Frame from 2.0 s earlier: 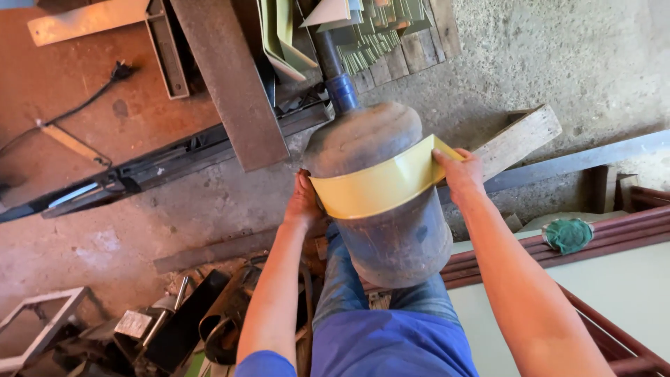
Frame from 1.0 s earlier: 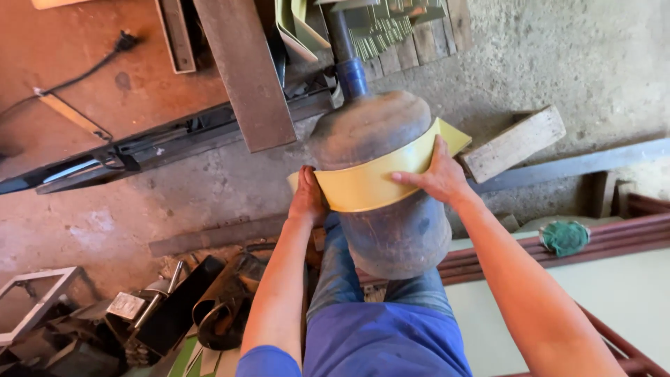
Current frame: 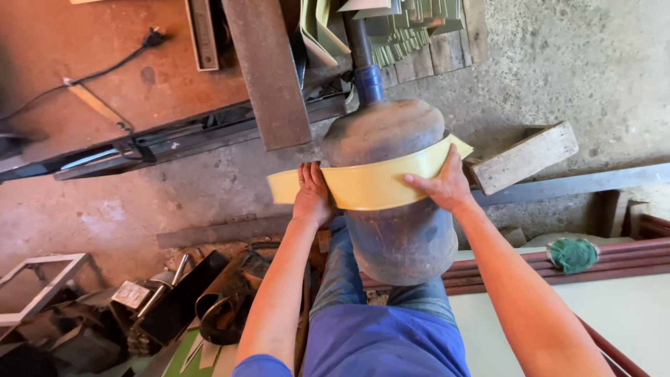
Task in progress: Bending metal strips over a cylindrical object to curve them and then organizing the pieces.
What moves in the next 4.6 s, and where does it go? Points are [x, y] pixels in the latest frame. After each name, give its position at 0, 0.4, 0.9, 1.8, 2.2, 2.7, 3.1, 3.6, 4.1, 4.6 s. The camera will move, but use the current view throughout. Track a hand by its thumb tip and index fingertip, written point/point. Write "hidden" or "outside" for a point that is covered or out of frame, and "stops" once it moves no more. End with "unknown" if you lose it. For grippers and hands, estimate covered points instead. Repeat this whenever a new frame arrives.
bundle of yellow-grey metal strips: [372, 184] [354, 179] [379, 187] [379, 194] [364, 179] [377, 193] [370, 177] [382, 194] [384, 170] [388, 190]
left hand: [339, 201]/[314, 159] [329, 206]/[315, 163] [336, 196]/[321, 163] [330, 195]/[322, 170] [321, 210]/[308, 169] [329, 195]/[319, 163] [317, 211]/[305, 171] [338, 202]/[321, 168] [345, 210]/[326, 153] [316, 161]/[318, 158]
right hand: [406, 183]/[453, 142] [393, 182]/[465, 143] [394, 188]/[456, 142] [389, 190]/[452, 142] [392, 181]/[464, 144] [396, 185]/[455, 140] [392, 179]/[464, 136] [394, 184]/[453, 136] [395, 179]/[465, 134] [398, 184]/[460, 135]

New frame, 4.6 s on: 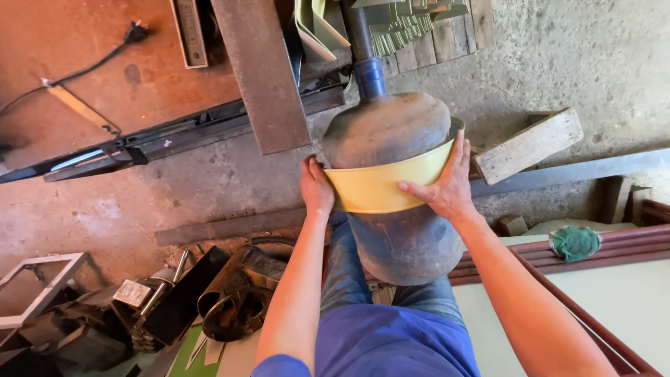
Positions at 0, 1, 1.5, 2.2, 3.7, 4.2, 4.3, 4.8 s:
large blue plastic water jug: [395, 191] [395, 191] [395, 191] [395, 191] [396, 189] [404, 190] [400, 187] [401, 234]
bundle of yellow-grey metal strips: [387, 185] [395, 192] [400, 175] [407, 73] [307, 2] stops
left hand: [313, 160]/[314, 156] [323, 158]/[317, 146] [315, 152]/[324, 166] [560, 126]/[513, 76] [349, 231]/[362, 238] [357, 239]/[367, 244] [354, 238]/[360, 247] [348, 277]/[349, 285]
right hand: [400, 186]/[466, 132] [411, 181]/[459, 128] [470, 184]/[473, 124] [537, 224]/[662, 49] [361, 97]/[384, 67] [370, 82]/[383, 63] [364, 81]/[371, 74] [380, 139]/[388, 138]

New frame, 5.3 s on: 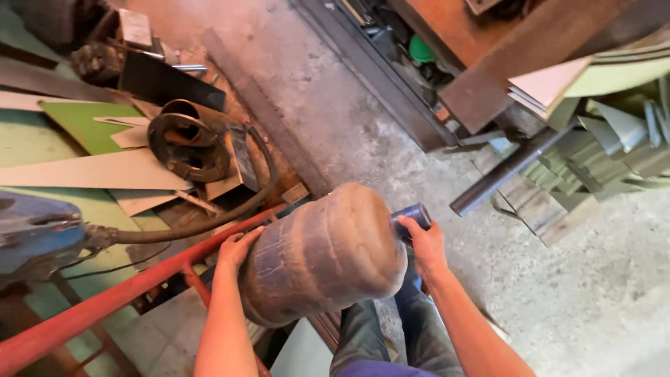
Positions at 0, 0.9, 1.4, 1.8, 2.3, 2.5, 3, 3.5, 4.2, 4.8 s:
large blue plastic water jug: [327, 254] outside outside outside outside outside outside outside outside hidden
left hand: [259, 231]/[246, 236] outside outside outside outside outside outside outside outside outside
right hand: [404, 217]/[405, 217] outside outside outside outside outside outside outside outside outside

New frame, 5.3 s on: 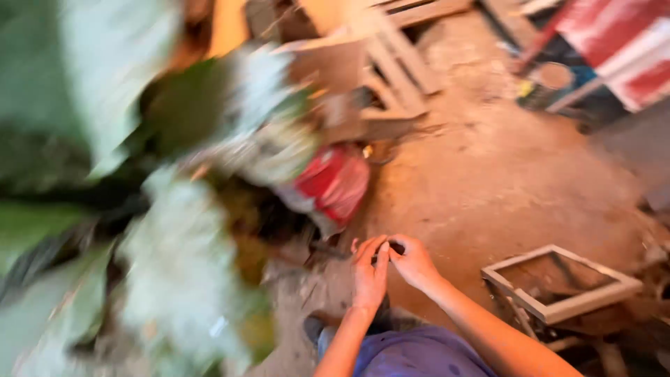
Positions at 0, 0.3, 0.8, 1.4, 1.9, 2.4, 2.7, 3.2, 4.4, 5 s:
left hand: [387, 246]/[387, 238] [517, 147]/[516, 140] outside outside outside outside outside outside outside outside
right hand: [389, 248]/[386, 243] [497, 159]/[496, 152] outside outside outside outside outside outside outside outside

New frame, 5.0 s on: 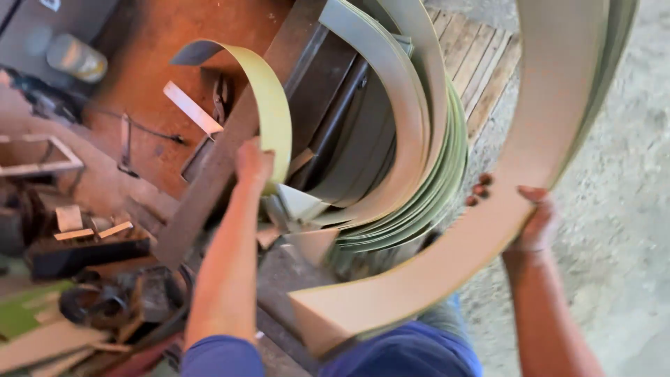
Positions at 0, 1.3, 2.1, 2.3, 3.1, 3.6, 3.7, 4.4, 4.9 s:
bundle of yellow-grey metal strips: [521, 173] [565, 156] [539, 126] [545, 125] [524, 137] [525, 170] [530, 172] [564, 176] [551, 197]
single curved yellow-grey metal strip: [266, 92] [561, 219] hidden hidden hidden hidden hidden hidden hidden
single curved grey metal strip: [432, 84] [432, 84] [432, 84] [434, 90] [490, 122] [511, 170] [517, 174] hidden hidden
left hand: [269, 150]/[266, 142] [520, 282]/[505, 277] [444, 169]/[388, 152] [433, 174]/[396, 143] [472, 186]/[468, 173] [517, 212]/[509, 216] [517, 218]/[507, 218] [476, 303]/[453, 278] [451, 286]/[450, 288]
right hand: [518, 191]/[491, 171] [544, 224]/[518, 195] [545, 159]/[516, 147] [545, 154]/[517, 142] [517, 156]/[490, 144] [516, 194]/[490, 181] [525, 200]/[499, 185] [553, 202]/[536, 186] [545, 221]/[534, 211]

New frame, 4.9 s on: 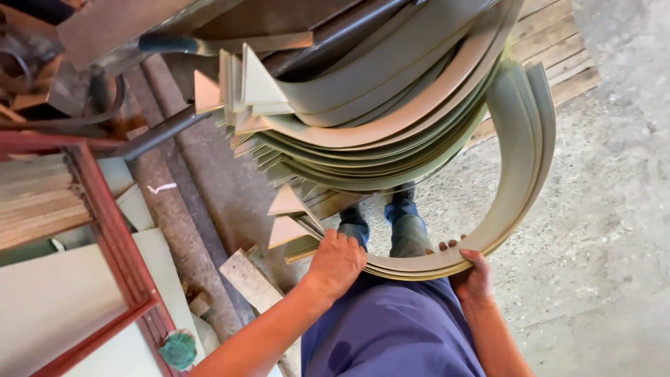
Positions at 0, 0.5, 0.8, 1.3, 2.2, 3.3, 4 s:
bundle of yellow-grey metal strips: [484, 239] [513, 242] [537, 215] [464, 207] [455, 176] [459, 171] [460, 168]
left hand: [351, 256]/[349, 256] [389, 271]/[386, 272] [440, 236]/[438, 241] [374, 227]/[374, 232] [365, 210]/[366, 207] [381, 209]/[378, 206] [365, 197]/[349, 209]
right hand: [464, 252]/[463, 238] [493, 254]/[487, 241] [525, 215]/[511, 211] [463, 199]/[455, 201] [455, 174]/[453, 174] [459, 162]/[452, 163] [463, 153]/[452, 153]

